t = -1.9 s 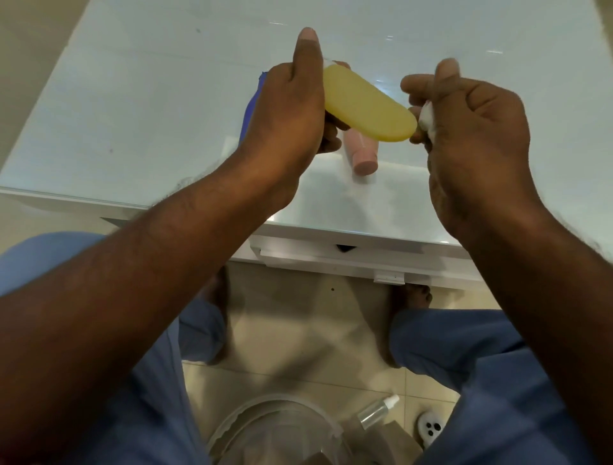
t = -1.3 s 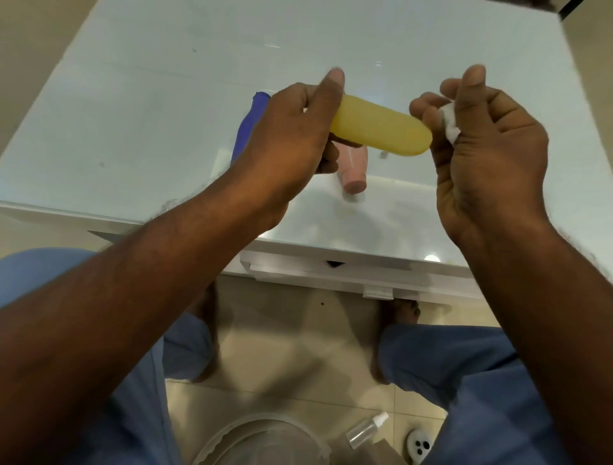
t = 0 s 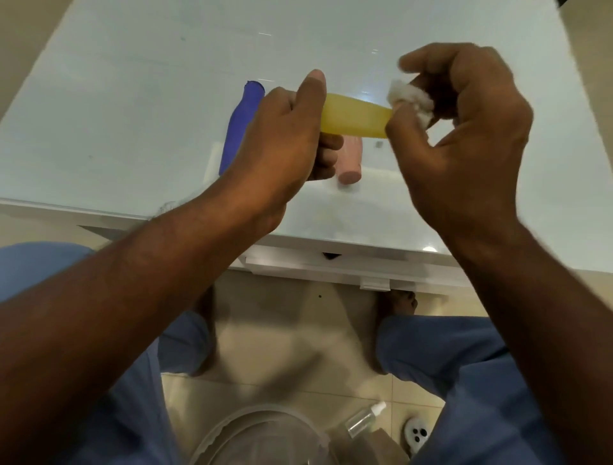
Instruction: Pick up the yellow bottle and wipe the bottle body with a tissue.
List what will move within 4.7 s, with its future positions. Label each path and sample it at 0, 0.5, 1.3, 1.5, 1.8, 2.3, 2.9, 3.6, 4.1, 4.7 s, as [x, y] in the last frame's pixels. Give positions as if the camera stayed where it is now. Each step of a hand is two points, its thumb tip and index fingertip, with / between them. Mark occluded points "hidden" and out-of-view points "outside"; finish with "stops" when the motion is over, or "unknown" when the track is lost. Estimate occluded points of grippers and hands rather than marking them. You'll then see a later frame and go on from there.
yellow bottle with white cap: [351, 116] [366, 91] [358, 130] [344, 137] [355, 130] [362, 118] [367, 113] [347, 93] [343, 96] [365, 102]
crumpled white tissue: [411, 100] [414, 95] [429, 107] [378, 124] [410, 104] [430, 99] [443, 94] [352, 130] [374, 113] [427, 98]
left hand: [313, 73]/[329, 109] [318, 77]/[336, 115] [317, 92]/[308, 129] [317, 96]/[319, 145] [318, 91]/[315, 140] [319, 85]/[321, 135] [329, 96]/[335, 148] [311, 94]/[331, 143] [310, 94]/[321, 139] [323, 110]/[346, 147]
right hand: [412, 103]/[416, 72] [416, 94]/[427, 84] [424, 102]/[418, 90] [381, 137]/[370, 115] [404, 112]/[397, 94] [422, 104]/[417, 86] [422, 102]/[420, 86] [361, 142]/[351, 132] [370, 126]/[362, 118] [419, 103]/[411, 90]

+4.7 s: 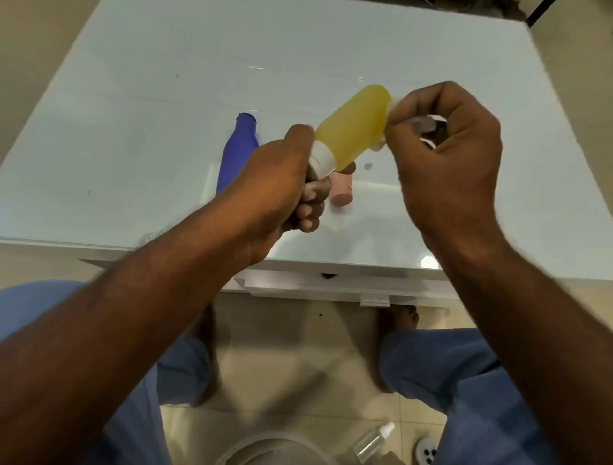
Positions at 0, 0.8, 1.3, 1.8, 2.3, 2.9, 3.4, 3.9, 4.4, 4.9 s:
yellow bottle with white cap: [350, 129] [347, 121] [346, 126] [341, 134] [341, 133] [307, 146] [285, 189] [293, 205] [296, 205] [287, 205]
crumpled white tissue: [407, 125] [409, 114] [399, 121] [354, 148] [344, 155] [411, 126] [399, 129] [374, 187] stops
left hand: [311, 139]/[335, 172] [306, 127]/[331, 159] [304, 127]/[318, 152] [294, 127]/[307, 157] [293, 119]/[308, 154] [291, 93]/[265, 130] [262, 151]/[274, 137] [275, 164]/[272, 149] [293, 222]/[290, 156] [282, 236]/[278, 147]
right hand: [401, 129]/[392, 118] [399, 123]/[395, 113] [384, 138]/[385, 127] [337, 165]/[340, 160] [331, 163]/[334, 161] [408, 131]/[414, 122] [406, 131]/[404, 117] [363, 187]/[354, 187] [364, 184]/[356, 182] [366, 187]/[356, 179]

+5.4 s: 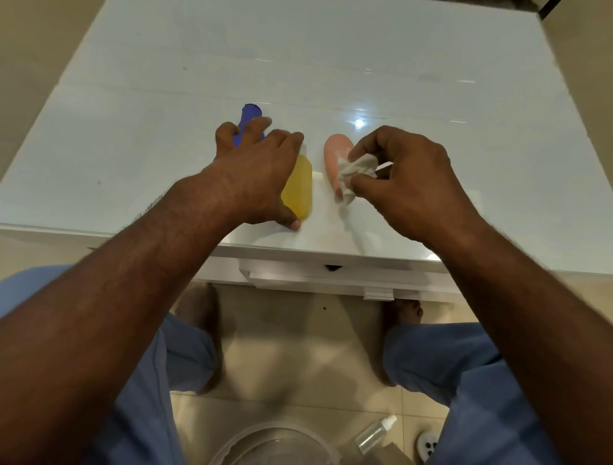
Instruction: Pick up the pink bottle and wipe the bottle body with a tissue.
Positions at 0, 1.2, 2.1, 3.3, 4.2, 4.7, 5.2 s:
pink bottle: [336, 158] [356, 184] [343, 152] [335, 137] [348, 135] [343, 130] [342, 130]
crumpled white tissue: [355, 174] [385, 157] [373, 127] [357, 135] [405, 114] [385, 113] [370, 123]
left hand: [298, 225]/[295, 135] [331, 185]/[358, 169] [329, 139]/[342, 158] [327, 115]/[332, 120] [327, 122]/[335, 105] stops
right hand: [352, 173]/[356, 158] [382, 158]/[382, 140] [373, 127]/[367, 120] [378, 135]/[351, 123] [405, 121]/[409, 114] [398, 113]/[398, 94] [379, 128]/[383, 114]

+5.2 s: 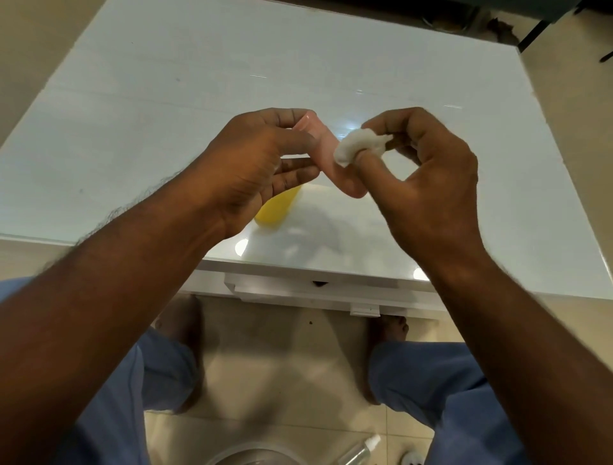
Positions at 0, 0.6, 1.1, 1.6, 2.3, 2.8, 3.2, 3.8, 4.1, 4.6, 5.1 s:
pink bottle: [329, 154] [324, 133] [332, 142] [342, 169] [316, 111] [348, 129] [338, 151] [345, 183] [340, 179] [316, 133] [359, 145]
crumpled white tissue: [358, 146] [355, 148] [360, 153] [362, 152] [365, 175] [393, 160] [401, 138] [354, 152] [357, 155] [363, 168] [399, 140]
left hand: [315, 143]/[324, 124] [309, 127]/[306, 105] [322, 146]/[323, 116] [331, 151]/[336, 127] [293, 97]/[302, 86] [301, 134]/[315, 97] [300, 120]/[315, 115] [331, 135]/[334, 145] [329, 129]/[331, 137] [284, 93]/[293, 92] [336, 147]/[337, 164]
right hand: [366, 151]/[371, 137] [360, 153]/[364, 131] [362, 150]/[369, 136] [361, 138]/[366, 136] [363, 165]/[361, 164] [392, 157]/[385, 140] [401, 143]/[397, 131] [353, 145]/[350, 140] [360, 150]/[354, 146] [365, 164]/[361, 165] [396, 146]/[397, 134]

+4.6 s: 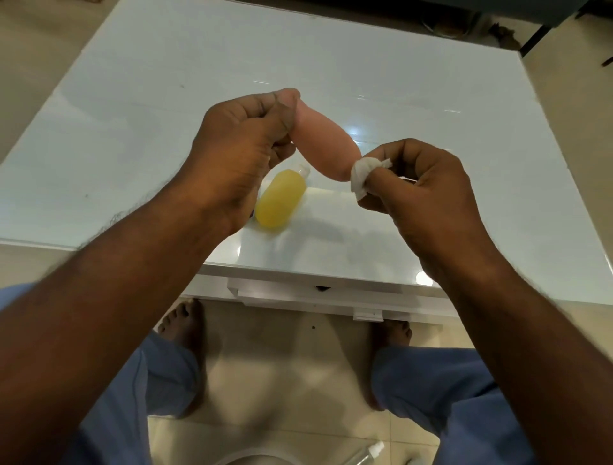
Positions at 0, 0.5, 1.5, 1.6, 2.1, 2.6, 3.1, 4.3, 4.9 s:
pink bottle: [321, 140] [363, 152] [363, 179] [359, 178] [364, 178] [345, 202] [321, 170] [315, 151] [351, 193]
crumpled white tissue: [367, 175] [403, 147] [407, 147] [406, 142] [413, 138] [354, 162] [340, 198] [326, 187] [366, 137]
left hand: [289, 100]/[298, 100] [340, 154]/[342, 171] [337, 159]/[335, 142] [327, 164]/[328, 143] [325, 159]/[335, 144] [332, 155]/[346, 143] [304, 134]/[311, 121] [299, 122]/[304, 109] [332, 143]/[347, 137]
right hand: [369, 171]/[365, 172] [400, 153]/[401, 140] [402, 165]/[405, 159] [403, 160]/[403, 152] [410, 156]/[413, 153] [361, 158]/[356, 148] [333, 200]/[345, 197] [320, 188]/[343, 185] [362, 139]/[371, 148]

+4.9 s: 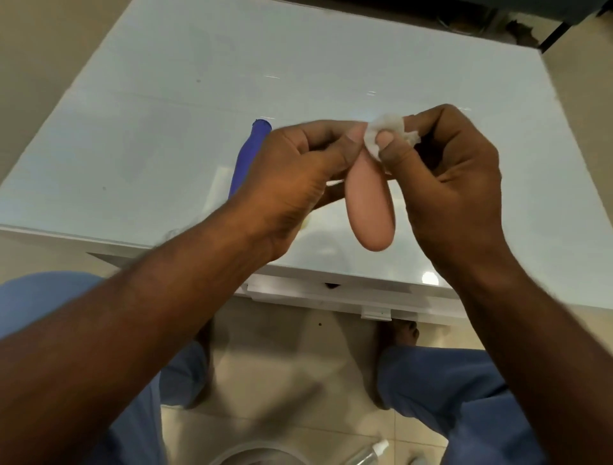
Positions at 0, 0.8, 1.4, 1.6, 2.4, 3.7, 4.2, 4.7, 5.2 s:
pink bottle: [369, 190] [362, 183] [365, 181] [365, 172] [353, 187] [324, 192] [329, 189] [301, 172] [316, 192]
crumpled white tissue: [387, 133] [387, 142] [394, 139] [395, 129] [374, 148] [360, 200] [347, 160] [326, 192] [340, 170]
left hand: [352, 138]/[366, 132] [343, 132]/[359, 125] [343, 128]/[366, 119] [338, 121]/[359, 112] [339, 139]/[339, 140] [312, 141]/[314, 135] [323, 136]/[328, 127] [286, 121]/[290, 113] [311, 139]/[314, 132]
right hand: [383, 135]/[391, 144] [383, 142]/[386, 149] [395, 137]/[387, 133] [393, 131]/[397, 116] [375, 153]/[375, 149] [362, 198]/[368, 199] [351, 165]/[354, 160] [330, 195]/[335, 192] [342, 173]/[340, 161]

